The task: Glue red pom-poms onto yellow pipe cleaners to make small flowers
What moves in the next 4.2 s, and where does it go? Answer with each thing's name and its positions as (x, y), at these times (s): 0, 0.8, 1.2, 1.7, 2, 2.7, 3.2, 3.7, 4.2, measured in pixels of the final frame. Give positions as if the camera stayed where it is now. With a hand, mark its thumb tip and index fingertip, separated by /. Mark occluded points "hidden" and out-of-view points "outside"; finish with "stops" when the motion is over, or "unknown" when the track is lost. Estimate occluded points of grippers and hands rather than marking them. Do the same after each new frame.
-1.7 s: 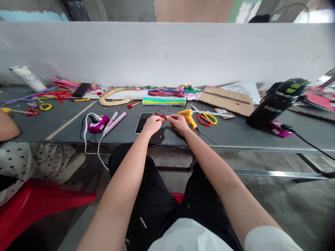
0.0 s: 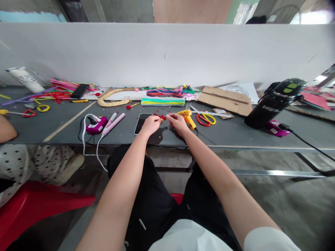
red pom-pom flower on yellow pipe cleaner: (163, 119) (162, 118) (157, 116) (151, 118) (151, 118) (156, 117) (161, 116) (161, 115) (160, 113)
left hand: (160, 121)/(162, 125) (161, 120)/(162, 125) (155, 120)/(156, 124) (149, 119)/(151, 122) (149, 119)/(151, 122) (158, 119)/(157, 121) (164, 119)/(161, 122) stops
right hand: (166, 115)/(167, 117) (163, 117)/(166, 118) (166, 115)/(166, 118) (158, 119)/(158, 119) (158, 119)/(158, 120) (160, 120)/(163, 120) (162, 118)/(162, 120) (162, 117)/(163, 121) (168, 120)/(169, 121)

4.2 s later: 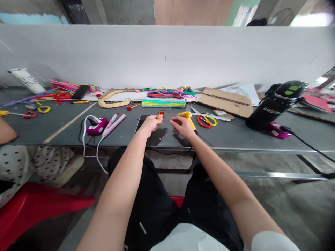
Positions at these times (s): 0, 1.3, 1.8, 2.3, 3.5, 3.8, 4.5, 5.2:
red pom-pom flower on yellow pipe cleaner: (161, 115) (164, 120) (165, 120) (165, 120) (163, 122) (163, 124) (163, 125) (162, 127)
left hand: (165, 119)/(162, 121) (165, 122)/(165, 125) (166, 123)/(165, 125) (165, 123)/(165, 126) (164, 126)/(163, 127) (164, 125)/(162, 128) (163, 127)/(161, 129) (163, 128)/(161, 130)
right hand: (169, 122)/(170, 123) (166, 117)/(168, 119) (166, 117)/(167, 120) (166, 117)/(168, 119) (164, 119)/(164, 119) (165, 120)/(165, 121) (164, 122)/(165, 123) (163, 123)/(164, 124)

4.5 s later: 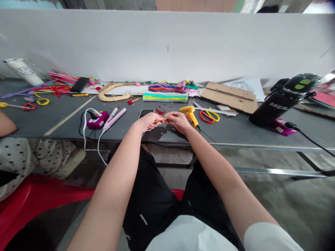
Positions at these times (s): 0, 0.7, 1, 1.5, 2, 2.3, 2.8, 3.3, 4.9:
red pom-pom flower on yellow pipe cleaner: (164, 119) (164, 121) (165, 120) (163, 121) (163, 121) (162, 120) (163, 118) (164, 118) (158, 110)
yellow hot glue gun: (189, 112) (189, 112) (189, 112) (189, 112) (189, 112) (189, 112) (189, 112) (189, 112) (182, 108)
left hand: (165, 121)/(162, 123) (164, 122)/(162, 125) (164, 122)/(163, 124) (162, 124)/(161, 125) (163, 123)/(162, 125) (162, 123)/(161, 125) (164, 119)/(162, 124) (164, 119)/(161, 122) (157, 111)/(156, 116)
right hand: (166, 116)/(166, 117) (164, 117)/(165, 118) (165, 116)/(165, 117) (164, 118)/(164, 118) (163, 118)/(164, 118) (163, 117)/(163, 117) (164, 114)/(163, 116) (164, 114)/(165, 116) (176, 113)/(177, 115)

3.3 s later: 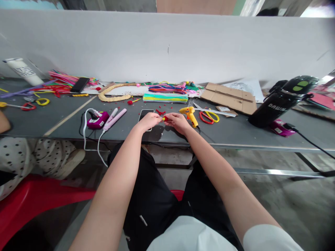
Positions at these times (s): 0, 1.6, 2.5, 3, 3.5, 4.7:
red pom-pom flower on yellow pipe cleaner: (164, 119) (158, 111) stops
yellow hot glue gun: (189, 113) (182, 109) (177, 115) stops
left hand: (164, 120)/(161, 123) (157, 111)/(157, 117) (160, 112)/(159, 117) stops
right hand: (165, 115)/(165, 117) (176, 114)/(177, 115) (171, 120)/(174, 123) stops

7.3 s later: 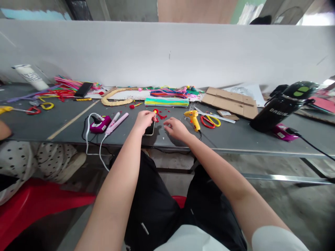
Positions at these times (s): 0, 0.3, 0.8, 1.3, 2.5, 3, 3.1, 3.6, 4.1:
red pom-pom flower on yellow pipe cleaner: (155, 112) (155, 112) (154, 113) (161, 113) (165, 113) (166, 114) (166, 114) (163, 117) (166, 117)
left hand: (157, 114)/(156, 116) (156, 114)/(156, 116) (156, 114)/(155, 117) (165, 118)/(163, 120) (168, 118)/(168, 120) (168, 119)/(167, 121) (168, 120)/(167, 121) (164, 118)/(165, 122) (165, 121)/(165, 125)
right hand: (166, 127)/(164, 125) (157, 121)/(158, 122) (163, 120)/(161, 119) (166, 118)/(167, 119) (170, 117)/(170, 118) (168, 118)/(168, 120) (168, 118)/(169, 121) (169, 115)/(171, 117) (169, 116)/(169, 118)

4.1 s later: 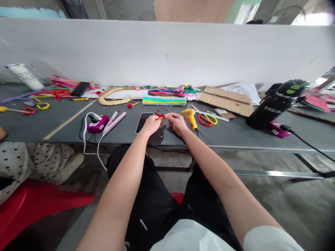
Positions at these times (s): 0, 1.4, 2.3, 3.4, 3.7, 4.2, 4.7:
red pom-pom flower on yellow pipe cleaner: (162, 116) (161, 117) (161, 117) (152, 116) (151, 116) (153, 116) (157, 116)
left hand: (162, 120)/(162, 124) (159, 122)/(161, 125) (160, 121)/(161, 126) (150, 120)/(150, 124) (150, 120)/(150, 124) (153, 118)/(152, 123) (160, 119)/(158, 123)
right hand: (165, 115)/(166, 117) (163, 116)/(165, 119) (166, 113)/(167, 116) (162, 118)/(162, 117) (161, 117)/(161, 118) (164, 117)/(161, 118) (161, 122)/(163, 120)

